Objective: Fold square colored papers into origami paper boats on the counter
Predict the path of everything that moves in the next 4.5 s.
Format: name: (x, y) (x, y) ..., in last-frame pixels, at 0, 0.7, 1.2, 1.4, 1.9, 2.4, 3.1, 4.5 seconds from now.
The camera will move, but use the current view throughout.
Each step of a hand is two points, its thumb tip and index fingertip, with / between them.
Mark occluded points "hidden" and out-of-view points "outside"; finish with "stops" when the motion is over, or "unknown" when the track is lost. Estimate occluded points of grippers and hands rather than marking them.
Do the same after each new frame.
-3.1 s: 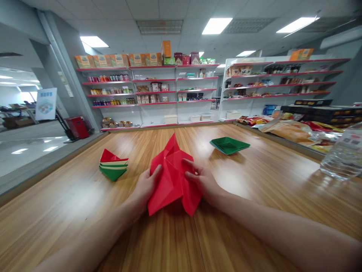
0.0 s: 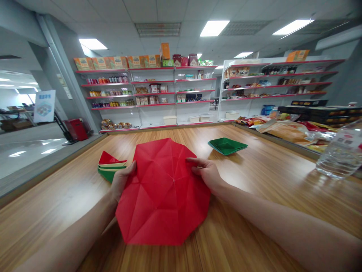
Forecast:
red origami paper: (164, 192) (171, 193) (168, 190) (169, 192) (173, 199) (168, 186) (176, 177) (169, 181)
stack of colored paper boats: (111, 167) (98, 166) stops
left hand: (139, 163)/(146, 162) (158, 194)/(168, 180) (146, 185)/(168, 171) (149, 183)/(170, 173) (157, 216)/(169, 168) unknown
right hand: (191, 170)/(186, 159) (188, 190)/(172, 177) (185, 204)/(175, 186) (192, 195)/(182, 193) (197, 194)/(182, 185) (193, 187)/(183, 175) (195, 170)/(188, 163) (189, 171)/(190, 167)

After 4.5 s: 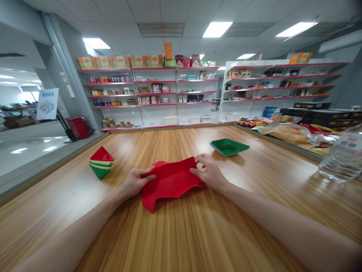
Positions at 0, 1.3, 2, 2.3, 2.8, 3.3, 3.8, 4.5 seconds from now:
red origami paper: (172, 180) (176, 176) (177, 176) (176, 178) (178, 178) (164, 186) (164, 192) (168, 197)
left hand: (157, 176)/(159, 175) (158, 193)/(174, 181) (171, 190)/(174, 176) (170, 187)/(169, 186) (169, 192)/(174, 176) (169, 201)/(176, 194) (164, 181)/(166, 170) (171, 189)/(171, 173)
right hand: (192, 170)/(192, 166) (189, 178)/(184, 163) (192, 172)/(194, 162) (190, 175)/(195, 162) (190, 172)/(189, 175) (179, 206)/(166, 188) (181, 220)/(164, 202) (185, 182)/(180, 172)

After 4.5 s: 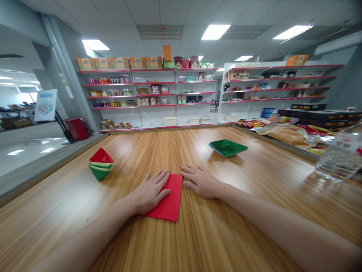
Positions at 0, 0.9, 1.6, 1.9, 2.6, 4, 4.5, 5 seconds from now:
red origami paper: (169, 198) (179, 221) (177, 201) (181, 200) (179, 196) (178, 188) (176, 181) (175, 186)
left hand: (171, 190)/(171, 174) (181, 196)/(188, 192) (174, 217)/(172, 177) (177, 215)/(176, 179) (181, 217)/(178, 175) (174, 182)/(172, 173) (165, 179)/(168, 172) (157, 186)/(169, 190)
right hand: (185, 183)/(180, 173) (180, 179)/(181, 183) (185, 181)/(189, 179) (185, 182)/(186, 173) (178, 206)/(169, 176) (182, 190)/(179, 162) (189, 175)/(181, 173) (189, 192)/(173, 186)

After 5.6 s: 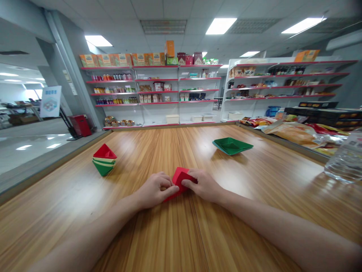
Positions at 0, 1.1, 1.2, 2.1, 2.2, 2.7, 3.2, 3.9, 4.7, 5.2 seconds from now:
red origami paper: (179, 182) (181, 177) (181, 177) (177, 190) (178, 196) (176, 197) (179, 206) (176, 208) (176, 216) (177, 206)
left hand: (177, 188)/(171, 199) (178, 186)/(178, 181) (178, 185)/(177, 182) (167, 181)/(173, 181) (166, 183)/(174, 185) (167, 184)/(170, 168) (171, 187)/(180, 185) (176, 198)/(179, 200) (176, 198)/(185, 185) (175, 193)/(182, 186)
right hand: (183, 181)/(186, 187) (185, 183)/(186, 171) (185, 183)/(186, 170) (195, 180)/(183, 180) (195, 186)/(182, 181) (196, 191)/(179, 185) (196, 204)/(181, 191) (189, 196)/(183, 195) (181, 191)/(176, 178) (184, 187)/(173, 180)

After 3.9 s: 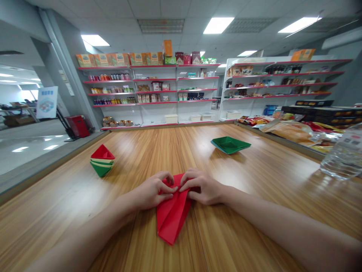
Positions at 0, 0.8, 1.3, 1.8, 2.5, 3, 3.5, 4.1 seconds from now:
red origami paper: (174, 208) (174, 215) (175, 206) (174, 206) (175, 204) (171, 194) (166, 182) (178, 194)
left hand: (174, 197)/(177, 200) (174, 198)/(183, 185) (173, 192)/(180, 186) (173, 196)/(181, 191) (171, 204)/(166, 194) unknown
right hand: (188, 195)/(181, 194) (179, 190)/(174, 177) (182, 187)/(171, 180) (182, 186)/(176, 176) (176, 189)/(177, 179) unknown

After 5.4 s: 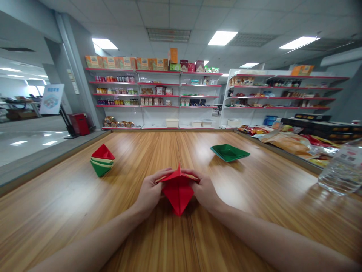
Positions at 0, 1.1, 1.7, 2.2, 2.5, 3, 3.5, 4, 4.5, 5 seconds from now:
red origami paper: (179, 190) (175, 203) (180, 204) (182, 193) (182, 202) (180, 205) (183, 205) (175, 190) (174, 189) (177, 188)
left hand: (171, 181)/(175, 172) (177, 190)/(170, 187) (173, 188)/(175, 174) (176, 182)/(175, 179) (180, 189)/(184, 181) (177, 190)/(182, 192) (179, 191)/(186, 194) (172, 187)/(178, 188) (162, 175)/(167, 172) (173, 189)/(178, 193)
right hand: (188, 182)/(179, 173) (184, 195)/(172, 189) (184, 182)/(182, 188) (192, 170)/(186, 172) (181, 184)/(178, 187) (179, 189)/(180, 195) (186, 183)/(180, 182) (183, 194)/(177, 194) (178, 198)/(178, 197) (179, 195)/(176, 192)

